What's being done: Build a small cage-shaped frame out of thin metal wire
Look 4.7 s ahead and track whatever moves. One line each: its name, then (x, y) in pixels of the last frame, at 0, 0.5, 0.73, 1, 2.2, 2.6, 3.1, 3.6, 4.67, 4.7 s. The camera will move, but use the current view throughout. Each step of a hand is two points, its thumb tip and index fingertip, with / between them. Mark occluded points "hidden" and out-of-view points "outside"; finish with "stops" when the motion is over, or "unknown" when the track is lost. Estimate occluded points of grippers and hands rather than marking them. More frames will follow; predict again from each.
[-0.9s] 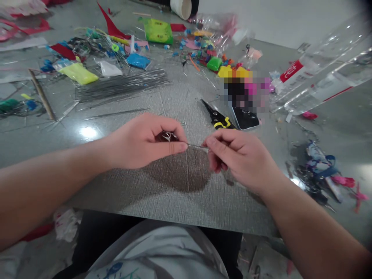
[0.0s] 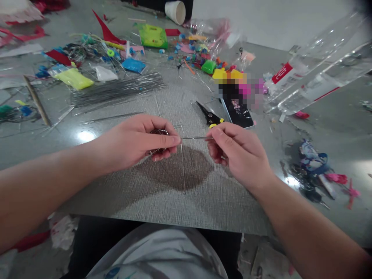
small wire cage frame with stem: (173, 138) (172, 139) (171, 148) (171, 136) (171, 138) (170, 137) (171, 133) (171, 136) (183, 143) (183, 144)
left hand: (181, 142)/(176, 148) (183, 146)/(177, 153) (180, 141)/(184, 149) (176, 136)/(188, 135) (178, 140)/(185, 138) (177, 138)/(182, 136) (179, 134)/(182, 130) (179, 137)/(183, 135) (183, 145)/(186, 144) (183, 146)/(186, 145)
right hand: (211, 130)/(208, 143) (200, 139)/(205, 148) (203, 136)/(209, 146) (211, 131)/(211, 141) (210, 132)/(215, 131) (215, 131)/(213, 130) (218, 132)/(214, 130) (214, 130)/(214, 128) (206, 142)/(205, 134) (207, 142)/(205, 135)

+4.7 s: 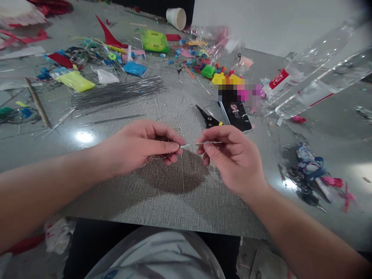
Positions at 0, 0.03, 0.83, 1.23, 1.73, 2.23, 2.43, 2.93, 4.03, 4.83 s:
small wire cage frame with stem: (183, 146) (183, 147) (183, 154) (183, 154) (187, 154) (185, 150) (185, 148) (186, 171) (185, 150) (186, 149)
left hand: (183, 148)/(186, 148) (183, 149)/(186, 149) (179, 160)/(180, 162) (182, 155)/(175, 164) (177, 155)/(182, 157) (180, 151)/(178, 156) (181, 149)/(179, 156) (182, 168)/(174, 180) (178, 150)/(179, 151) (177, 152)/(183, 154)
right hand: (205, 145)/(204, 138) (206, 146)/(205, 139) (192, 159)/(192, 159) (200, 159)/(193, 160) (190, 157)/(194, 161) (197, 156)/(193, 155) (196, 155)/(192, 151) (200, 174)/(193, 178) (199, 155)/(198, 154) (191, 161)/(197, 156)

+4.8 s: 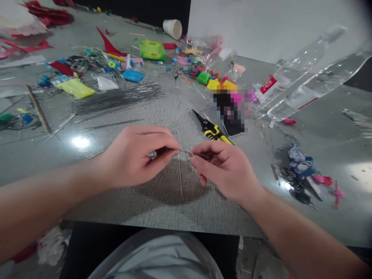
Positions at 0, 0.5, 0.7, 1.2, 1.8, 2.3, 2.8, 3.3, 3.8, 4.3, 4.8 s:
small wire cage frame with stem: (183, 151) (182, 152) (183, 156) (185, 151) (186, 156) (186, 154) (187, 159) (187, 156) (186, 152) (184, 161) (186, 158)
left hand: (174, 154)/(180, 156) (177, 154)/(175, 158) (178, 158)/(175, 164) (178, 152)/(179, 155) (183, 157)/(177, 166) (184, 156)/(179, 163) (184, 159)/(177, 165) (185, 164)/(186, 159) (184, 154)/(179, 159) (189, 160)/(181, 175) (188, 157)/(181, 169)
right hand: (187, 162)/(193, 157) (195, 157)/(194, 157) (198, 161)/(194, 162) (188, 161)/(195, 154) (196, 161)/(195, 161) (193, 158)/(191, 155) (197, 164)/(194, 163) (195, 152)/(197, 151) (193, 149)/(194, 150) (196, 156)/(197, 162) (197, 157)/(196, 157)

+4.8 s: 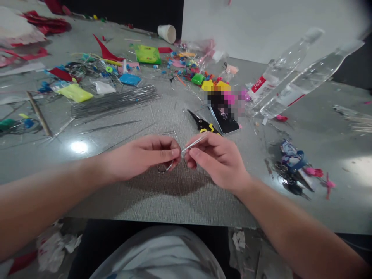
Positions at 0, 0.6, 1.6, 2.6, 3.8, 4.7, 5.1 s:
right hand: (190, 151)/(190, 152) (184, 151)/(186, 156) (183, 158)/(185, 153) (184, 159)/(186, 154) (191, 157)/(185, 157) (184, 156)/(188, 160) (181, 154)/(189, 155)

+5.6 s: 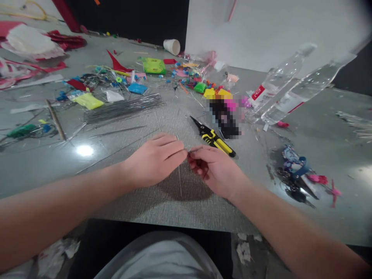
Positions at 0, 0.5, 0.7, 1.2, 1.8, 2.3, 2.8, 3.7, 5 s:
small wire cage frame with stem: (188, 153) (185, 152) (185, 152) (185, 152) (184, 148) (176, 131) (172, 122) (170, 119) (160, 118)
yellow and black pliers: (208, 135) (208, 135) (208, 135) (208, 135) (208, 135) (207, 134) (206, 135) (215, 114) (192, 140)
left hand: (183, 157)/(180, 161) (180, 155)/(183, 159) (180, 157)/(182, 162) (182, 154)/(182, 159) (184, 149)/(181, 159) (173, 135)/(172, 139) (169, 125)/(167, 133) (168, 124)/(166, 130) (161, 122)/(162, 127)
right hand: (190, 156)/(193, 156) (187, 153)/(190, 153) (186, 154)/(189, 156) (187, 151)/(188, 154) (187, 147)/(189, 150) (209, 151)/(214, 147) (214, 143)/(216, 144) (206, 134)/(212, 139) (192, 154)/(193, 154)

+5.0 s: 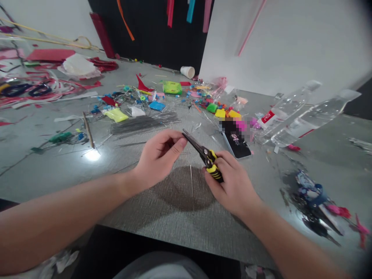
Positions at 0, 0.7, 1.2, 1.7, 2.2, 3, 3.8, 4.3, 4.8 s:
small wire cage frame with stem: (184, 137) (178, 139) (179, 139) (179, 140) (181, 142) (180, 142) (179, 144) (181, 141) (183, 140)
yellow and black pliers: (208, 158) (203, 163) (201, 163) (202, 164) (204, 163) (206, 162) stops
left hand: (185, 141)/(184, 145) (180, 144)/(177, 149) (183, 145)/(177, 151) (181, 147)/(179, 149) (183, 143)/(179, 148) (185, 147)/(179, 148) (183, 148)/(181, 148) (185, 143)/(178, 148) (187, 144)/(182, 148)
right hand: (207, 171)/(208, 171) (200, 178)/(202, 179) (198, 178)/(201, 179) (198, 180)/(201, 184) (201, 177)/(203, 180) (205, 177)/(207, 175) (205, 179)/(207, 178) (206, 173)/(207, 172) (207, 173)/(212, 177)

